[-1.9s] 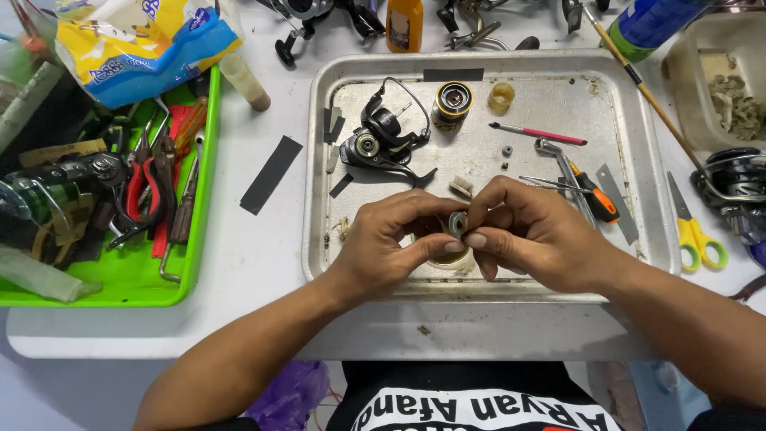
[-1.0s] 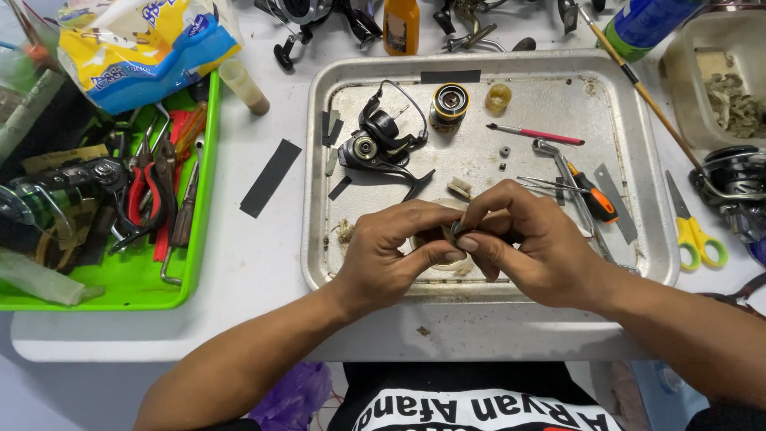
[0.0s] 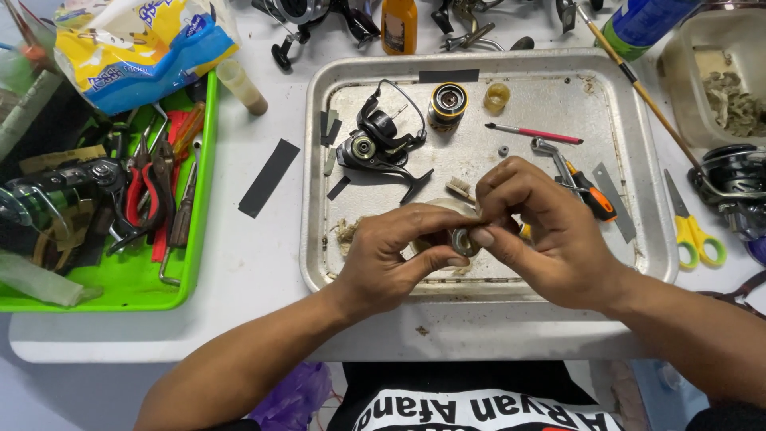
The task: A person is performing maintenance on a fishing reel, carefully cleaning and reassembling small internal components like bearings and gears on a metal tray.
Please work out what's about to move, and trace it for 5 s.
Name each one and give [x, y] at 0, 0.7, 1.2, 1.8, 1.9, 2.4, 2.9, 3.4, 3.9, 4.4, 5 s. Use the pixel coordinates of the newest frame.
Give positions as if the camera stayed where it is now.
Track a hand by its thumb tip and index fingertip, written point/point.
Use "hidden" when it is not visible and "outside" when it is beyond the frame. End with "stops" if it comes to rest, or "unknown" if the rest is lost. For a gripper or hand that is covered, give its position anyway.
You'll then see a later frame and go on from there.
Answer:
left hand: [464, 258]/[471, 219] [460, 257]/[464, 214] [462, 258]/[461, 218] [460, 268]/[461, 225] stops
right hand: [479, 231]/[494, 226] [483, 241]/[480, 229] [473, 246]/[483, 243] [466, 252]/[477, 246] [467, 253]/[474, 245] [466, 255]/[476, 246] [467, 251]/[476, 242] [466, 247]/[478, 238] [467, 245]/[478, 235] [468, 248]/[477, 240] [462, 256]/[467, 244]

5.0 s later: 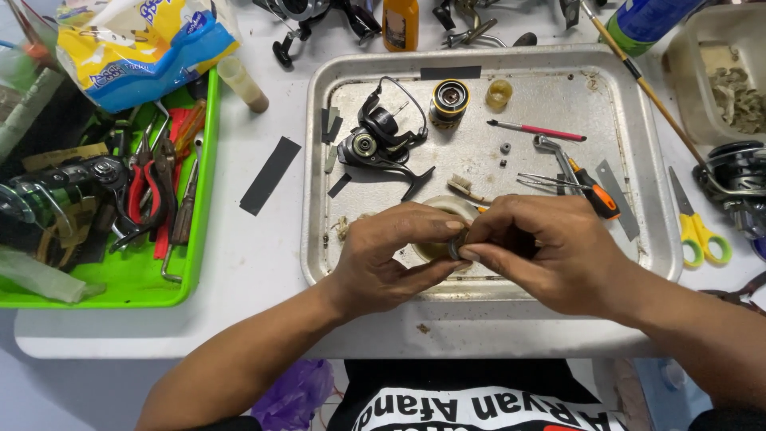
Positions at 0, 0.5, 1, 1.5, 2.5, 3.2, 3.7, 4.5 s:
small round metal washer: [455, 247] [456, 248] [456, 244] [455, 246] [455, 241] [456, 236] [468, 211] [463, 224]
left hand: [463, 268]/[459, 225] [469, 268]/[461, 226] [465, 261]/[458, 223] [468, 263]/[461, 224] [465, 260]/[459, 221] [462, 256]/[460, 219] [469, 231]/[471, 194] [465, 239]/[467, 206]
right hand: [464, 255]/[470, 242] [464, 253]/[471, 243] [464, 248]/[468, 239] [464, 248]/[471, 241] [462, 245]/[470, 238] [467, 237]/[474, 227] [478, 205]/[481, 199] [476, 217]/[478, 213]

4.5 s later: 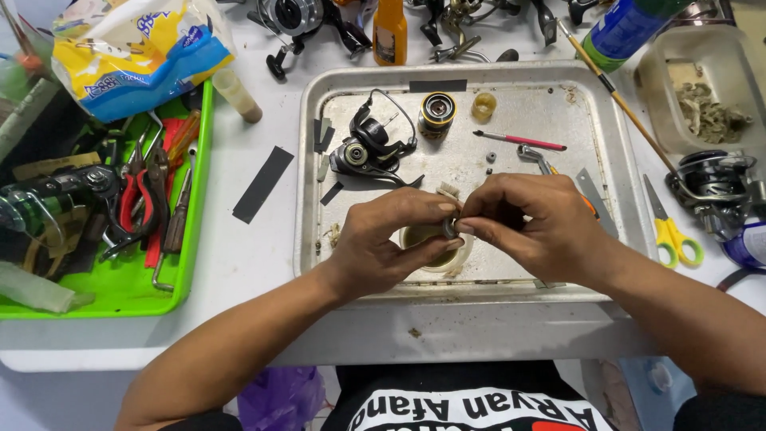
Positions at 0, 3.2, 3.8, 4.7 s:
small round metal washer: [450, 226] hidden [469, 215] [461, 218]
left hand: [453, 240]/[454, 208] [419, 182]/[393, 131] [470, 236]/[470, 198] [463, 242]/[462, 202]
right hand: [462, 219]/[464, 216] [659, 248]/[668, 248] [505, 212]/[512, 201] [468, 226]/[477, 216]

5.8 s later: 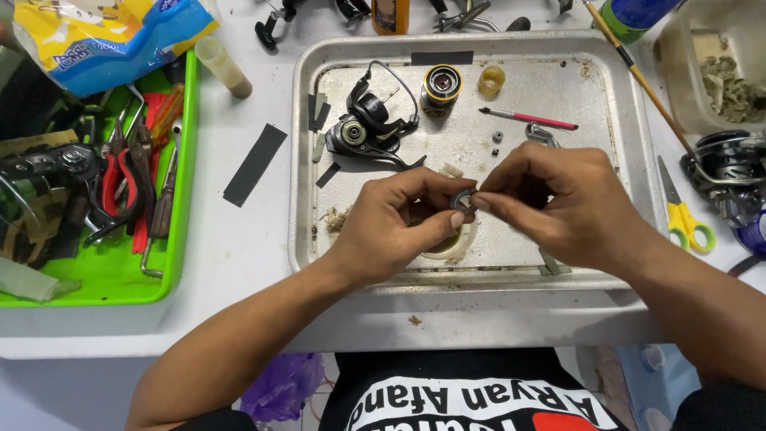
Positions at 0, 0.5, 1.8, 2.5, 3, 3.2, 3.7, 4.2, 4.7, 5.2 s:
small folded piece of sandpaper: hidden [482, 187] [481, 188] [482, 185] [482, 183] [482, 185] [473, 204] [481, 196] [488, 189] [496, 181]
left hand: [463, 220]/[475, 193] [462, 214]/[459, 189] [452, 211]/[446, 161] [456, 229]/[450, 172] [454, 213]/[440, 160] [458, 210]/[458, 177] [461, 218]/[443, 177] [459, 226]/[456, 204] [463, 233]/[463, 226] [458, 216]/[460, 205]
right hand: [475, 210]/[487, 197] [485, 194]/[498, 183] [485, 193]/[496, 186] [459, 216]/[475, 206] [484, 185]/[498, 181] [488, 185]/[495, 181] [475, 207]/[488, 199] [470, 220]/[484, 211] [470, 221]/[485, 217] [505, 189]/[500, 170]

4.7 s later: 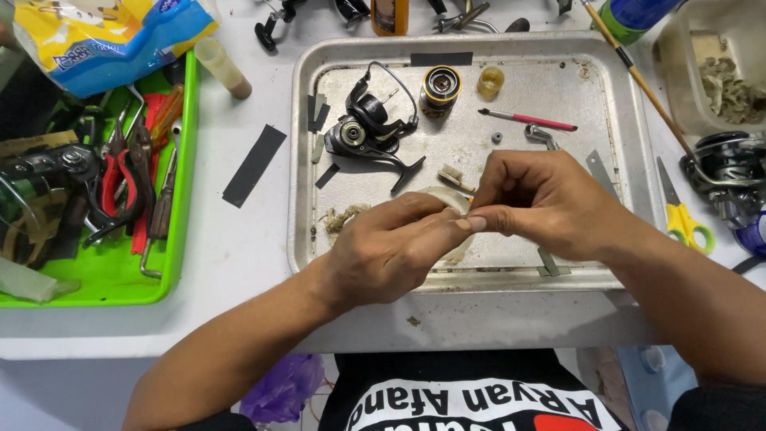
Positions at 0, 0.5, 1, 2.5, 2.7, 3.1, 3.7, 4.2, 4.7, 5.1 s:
small round metal washer: [466, 213] [469, 214] [467, 212] [465, 205] [465, 209] [463, 205] [458, 198] [458, 197] [459, 205] [456, 198]
small folded piece of sandpaper: [487, 189] [495, 182] [466, 201] [463, 196] [462, 196] [460, 196] hidden hidden hidden hidden
left hand: [461, 233]/[461, 226] [457, 216]/[458, 206] [459, 220]/[451, 210] [462, 216]/[460, 216] [462, 218]/[461, 218] [459, 213]/[458, 214] [456, 206]/[457, 205] [454, 203]/[453, 202] [458, 210]/[456, 213] [453, 204]/[452, 204]
right hand: [469, 222]/[483, 217] [504, 190]/[499, 170] [478, 217]/[464, 193] [481, 199]/[463, 184] [482, 201]/[459, 188] [487, 197]/[459, 185] [488, 192]/[458, 175] [482, 194]/[455, 172] [479, 200]/[449, 175] [479, 208]/[453, 169]

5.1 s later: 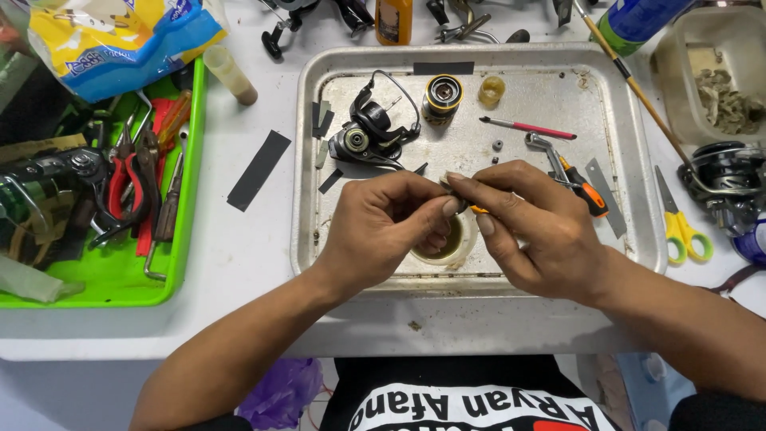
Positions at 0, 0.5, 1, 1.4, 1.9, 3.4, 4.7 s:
small round metal washer: [458, 204] [462, 204] [462, 207] [453, 194] [446, 198] [462, 223] [466, 240]
small folded piece of sandpaper: hidden hidden hidden [458, 190] [484, 196] [475, 217] [477, 233]
left hand: [455, 209]/[455, 209] [455, 210]/[455, 210] [456, 210]/[453, 211] [445, 199]/[445, 198] [437, 192]/[442, 202] [458, 213]/[455, 240] [464, 223]/[470, 253]
right hand: [482, 213]/[456, 175] [479, 219]/[455, 175] [475, 219]/[454, 175] [468, 219]/[460, 169] [491, 203]/[485, 165] [463, 243]/[485, 227] [470, 249]/[483, 245]

